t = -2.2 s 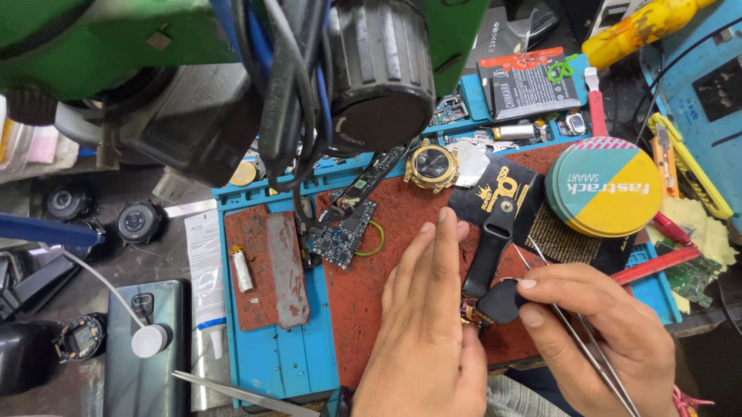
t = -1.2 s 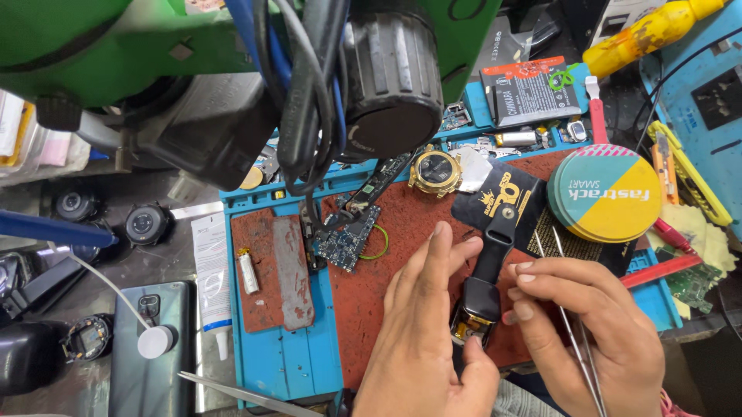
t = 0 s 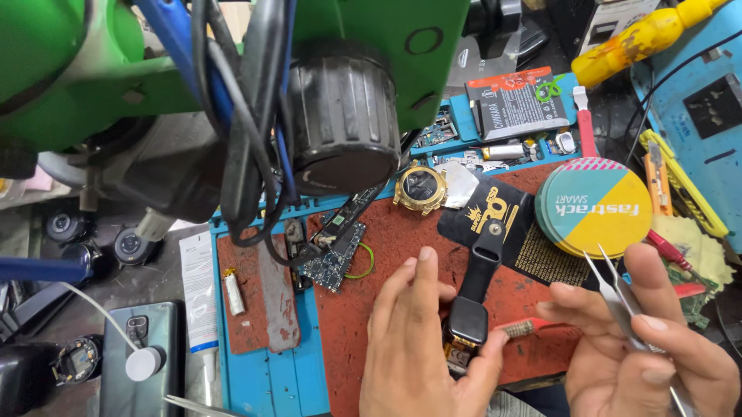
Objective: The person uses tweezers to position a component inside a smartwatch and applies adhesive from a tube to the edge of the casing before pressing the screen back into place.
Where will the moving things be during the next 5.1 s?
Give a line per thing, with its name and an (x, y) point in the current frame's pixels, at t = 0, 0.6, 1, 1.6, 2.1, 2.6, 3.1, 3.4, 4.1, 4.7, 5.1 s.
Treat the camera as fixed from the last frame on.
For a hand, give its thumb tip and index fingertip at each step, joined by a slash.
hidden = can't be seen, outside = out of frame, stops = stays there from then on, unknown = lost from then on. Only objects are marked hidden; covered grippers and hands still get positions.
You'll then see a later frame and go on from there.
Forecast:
black smartwatch with strap: (463, 345) (463, 352) (463, 347) (465, 345) (463, 326) (461, 354) (454, 352) (452, 351) (461, 347) stops
black smartwatch screen: (468, 320) (471, 331) (478, 342) (482, 353) (488, 354) (478, 352) (466, 359) (461, 360) (470, 359) (483, 381) (486, 394)
pointed metal tweezers: (635, 327) (630, 326) (601, 337) (557, 349) (556, 353) (557, 361) (544, 365) (541, 366) (555, 367) (560, 385) (555, 397)
red toothbrush: (597, 310) (597, 310) (597, 310) (600, 305) (603, 299) (600, 302) (599, 302) (598, 300) (592, 295) (578, 300) (583, 300)
left hand: (491, 342)/(422, 254) (494, 345)/(441, 268) (497, 352)/(443, 291) (505, 358)/(452, 318) (506, 363)/(462, 326) (496, 390)/(439, 311) (476, 399)/(420, 314) (475, 394)/(419, 313) (495, 378)/(448, 330) (475, 395)/(458, 348) (458, 397)/(463, 359)
right hand: (663, 361)/(638, 315) (648, 348)/(625, 321) (577, 338)/(585, 327) (505, 351)/(526, 322) (505, 356)/(516, 322) (499, 354)/(513, 327) (484, 363)/(492, 340) (479, 364)/(487, 341) (501, 364)/(501, 332) (498, 386)/(524, 365) (493, 409)/(517, 383)

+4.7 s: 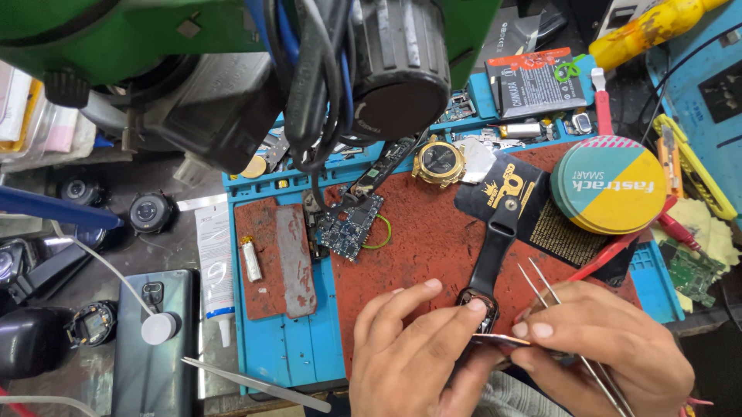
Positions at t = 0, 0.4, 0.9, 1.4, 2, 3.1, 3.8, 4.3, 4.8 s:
black smartwatch screen: (501, 341) (503, 352) (496, 358) (490, 361) (473, 363) (465, 364) stops
pointed metal tweezers: (577, 343) (572, 353) (549, 334) (541, 326) (540, 326) (606, 323) (602, 331) (574, 347) (629, 339)
left hand: (491, 356)/(478, 307) (473, 358)/(481, 319) (468, 362)/(481, 318) (506, 367)/(467, 316) (499, 354)/(464, 309) (505, 370)/(449, 325) (506, 375)/(440, 327) (501, 368)/(438, 313) (494, 376)/(447, 305)
right hand: (514, 347)/(543, 322) (508, 368)/(537, 338) (512, 390)/(533, 356) (533, 386)/(535, 360) (531, 390)/(530, 357) (613, 311)/(647, 309) (578, 311)/(629, 312) (535, 326)/(568, 323) (652, 358)/(635, 329)

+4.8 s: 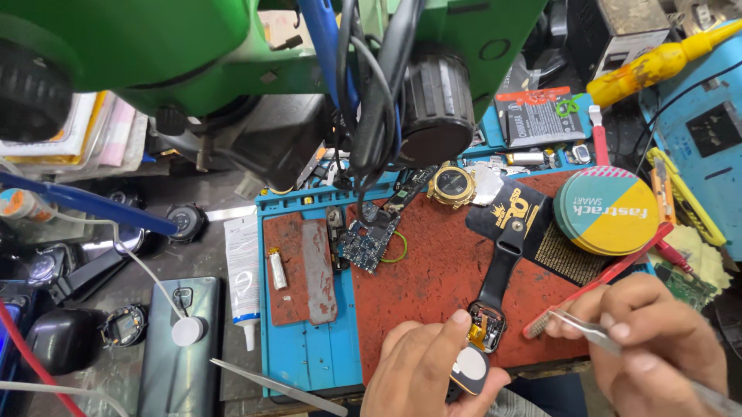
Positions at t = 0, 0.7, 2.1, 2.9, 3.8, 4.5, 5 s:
black smartwatch screen: (470, 367) (449, 354) (458, 368) stops
pointed metal tweezers: (620, 347) (655, 328) (553, 295) (570, 256) (572, 262) stops
white and blue adhesive tube: (242, 272) (242, 272) (242, 272) (231, 265) hidden hidden (617, 376)
small white tube cap: (249, 337) (249, 337) hidden hidden hidden hidden (346, 383)
left hand: (500, 382)/(458, 313) (476, 376)/(475, 330) (251, 309)/(220, 275) (239, 298)/(183, 255) (308, 382)/(287, 355) (358, 396)/(343, 384) (350, 393)/(334, 386)
right hand: (638, 362)/(623, 337) (695, 337)/(651, 328) (594, 313)/(603, 285) (606, 279)/(623, 269) (576, 358)/(570, 342) (531, 393)/(511, 399) (642, 371)/(594, 346)

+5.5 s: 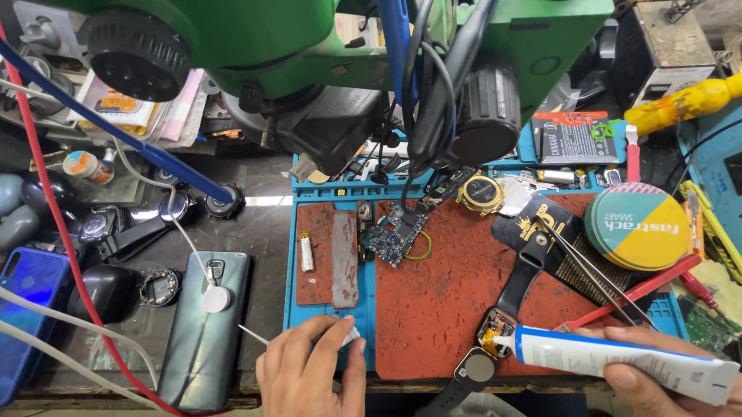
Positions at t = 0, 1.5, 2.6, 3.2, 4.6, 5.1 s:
white and blue adhesive tube: (620, 360) (608, 359) (614, 357) (618, 358) (634, 375) (642, 384)
right hand: (612, 359)/(606, 337) (602, 360)/(592, 338) (606, 350)/(605, 330) (610, 352)/(614, 341) (626, 372)/(633, 352) (634, 379)/(644, 358)

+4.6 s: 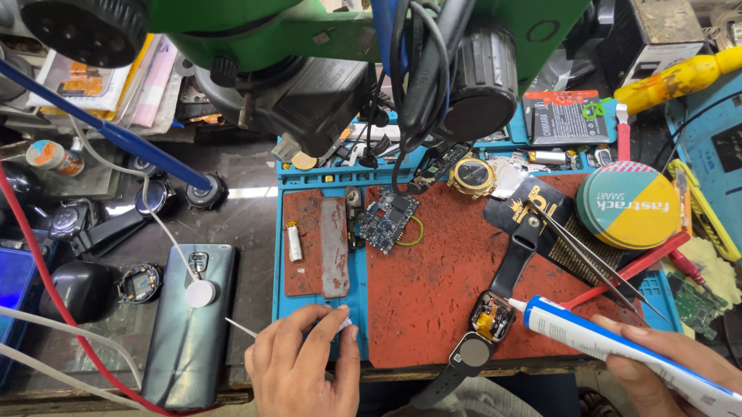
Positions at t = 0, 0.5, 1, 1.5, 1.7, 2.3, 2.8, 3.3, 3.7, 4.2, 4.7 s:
white and blue adhesive tube: (628, 354) (636, 363) (637, 378) (636, 376) (636, 375) (635, 374) (637, 367) (638, 365) (640, 362) (638, 353) (649, 356)
right hand: (620, 352)/(627, 332) (628, 359)/(638, 338) (643, 374)/(644, 356) (634, 373)/(639, 357) (635, 372)/(641, 355) (635, 372)/(640, 351) (641, 370)/(648, 349) (639, 366)/(646, 343) (643, 361)/(650, 340) (637, 349)/(644, 329) (658, 363)/(668, 343)

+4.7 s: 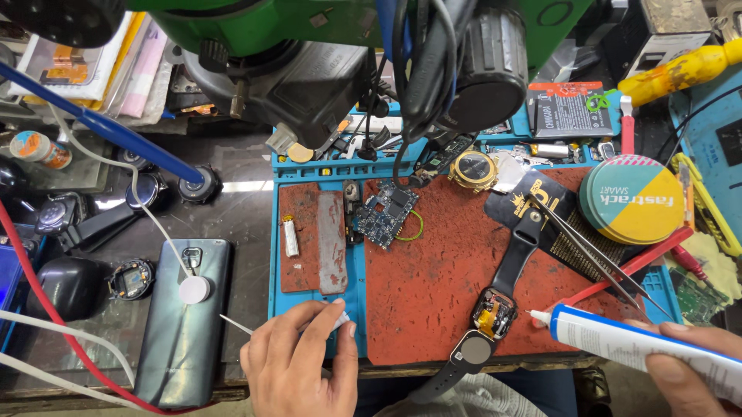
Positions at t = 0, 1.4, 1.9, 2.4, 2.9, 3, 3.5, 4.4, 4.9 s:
black smartwatch screen: (473, 351) (494, 356) (529, 307) (525, 286) stops
white and blue adhesive tube: (647, 349) (674, 348) (729, 364) (618, 369) (605, 371) (604, 371) (610, 375) (615, 374) (612, 369)
left hand: (348, 331)/(337, 306) (485, 376)/(489, 354) (526, 313)/(528, 262) (526, 292)/(518, 245) (525, 294)/(518, 245) unknown
right hand: (655, 355)/(666, 335) (701, 353)/(704, 335) (714, 360)/(712, 338) (613, 364)/(619, 343) (595, 366)/(595, 344) (595, 368)/(596, 345) (599, 368)/(604, 350) (607, 364)/(610, 351) (602, 363)/(607, 345)

